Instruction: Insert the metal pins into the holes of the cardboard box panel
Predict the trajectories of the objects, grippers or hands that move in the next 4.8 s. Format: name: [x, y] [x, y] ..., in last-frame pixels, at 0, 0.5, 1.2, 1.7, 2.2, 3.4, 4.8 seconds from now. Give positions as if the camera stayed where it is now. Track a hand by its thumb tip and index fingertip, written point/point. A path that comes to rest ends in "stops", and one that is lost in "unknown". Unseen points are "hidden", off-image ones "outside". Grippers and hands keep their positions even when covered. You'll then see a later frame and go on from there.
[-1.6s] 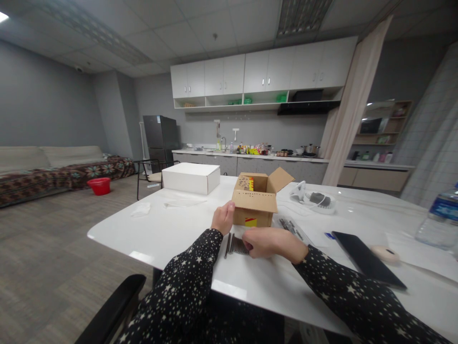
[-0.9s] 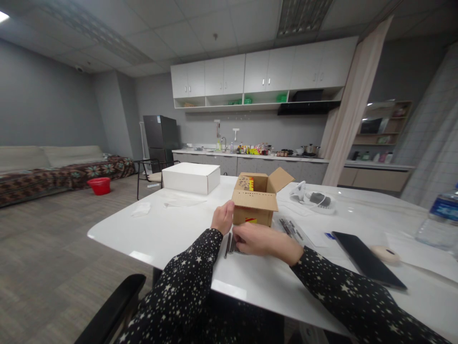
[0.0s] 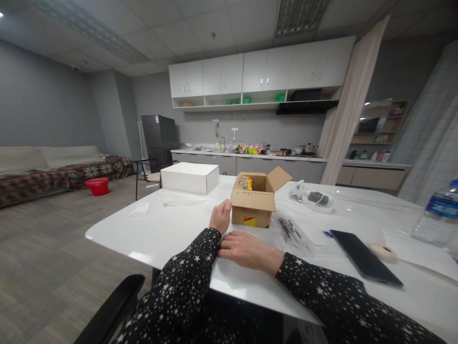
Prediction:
thin metal pin: hidden hidden hidden [233, 219] [254, 170] [244, 177] [237, 178]
right hand: [223, 257]/[222, 258] [224, 256]/[221, 258] [225, 252]/[224, 255] [239, 215]/[238, 215] [257, 160]/[259, 162] [242, 166]/[244, 173] [233, 181]/[229, 177]

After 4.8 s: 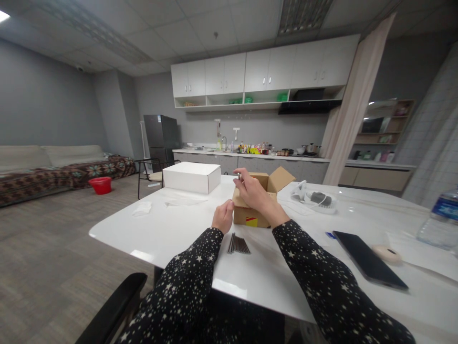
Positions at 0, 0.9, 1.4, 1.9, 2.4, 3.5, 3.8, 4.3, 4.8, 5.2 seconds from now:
right hand: [235, 181]/[231, 177] [238, 184]/[229, 172] [240, 184]/[231, 170] [239, 185]/[230, 171] [240, 185]/[230, 171] [244, 184]/[237, 167] [244, 183]/[238, 166] [244, 183]/[238, 168] [242, 185]/[233, 168] [244, 184]/[237, 167]

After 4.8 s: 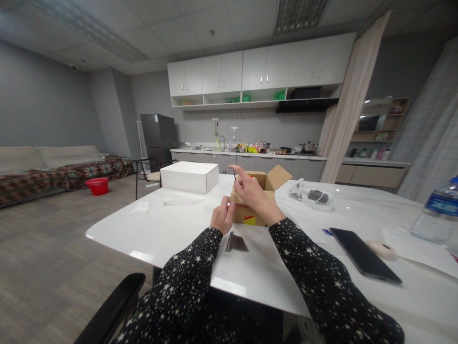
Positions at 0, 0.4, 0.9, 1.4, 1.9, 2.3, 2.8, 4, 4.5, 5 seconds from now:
right hand: [238, 184]/[229, 167] [240, 183]/[234, 166] [241, 183]/[235, 166] [236, 184]/[230, 166] [239, 183]/[234, 165] [240, 183]/[236, 164] [232, 186]/[226, 169] [242, 178]/[239, 166] [236, 181]/[233, 164] [238, 180]/[235, 166]

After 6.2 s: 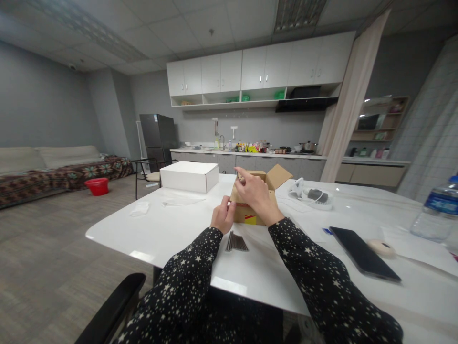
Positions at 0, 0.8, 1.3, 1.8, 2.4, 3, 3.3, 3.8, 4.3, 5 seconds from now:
right hand: [239, 180]/[235, 168] [237, 182]/[235, 174] [237, 182]/[234, 176] [237, 183]/[234, 178] [238, 184]/[235, 183] [242, 185]/[235, 183] [245, 186]/[237, 183] [243, 190]/[235, 192] [245, 191]/[237, 193] [245, 187]/[236, 189]

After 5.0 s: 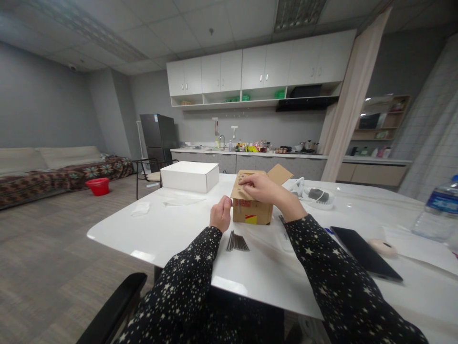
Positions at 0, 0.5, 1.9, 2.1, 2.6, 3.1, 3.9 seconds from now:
thin metal pin: [229, 241] [229, 241] hidden hidden [240, 193] [248, 178] [248, 180]
right hand: [247, 187]/[238, 189] [228, 215]/[231, 223] [226, 244]/[226, 248] [228, 237]/[227, 241] [248, 178]/[247, 182] [249, 162]/[248, 172] [247, 172]/[247, 177]

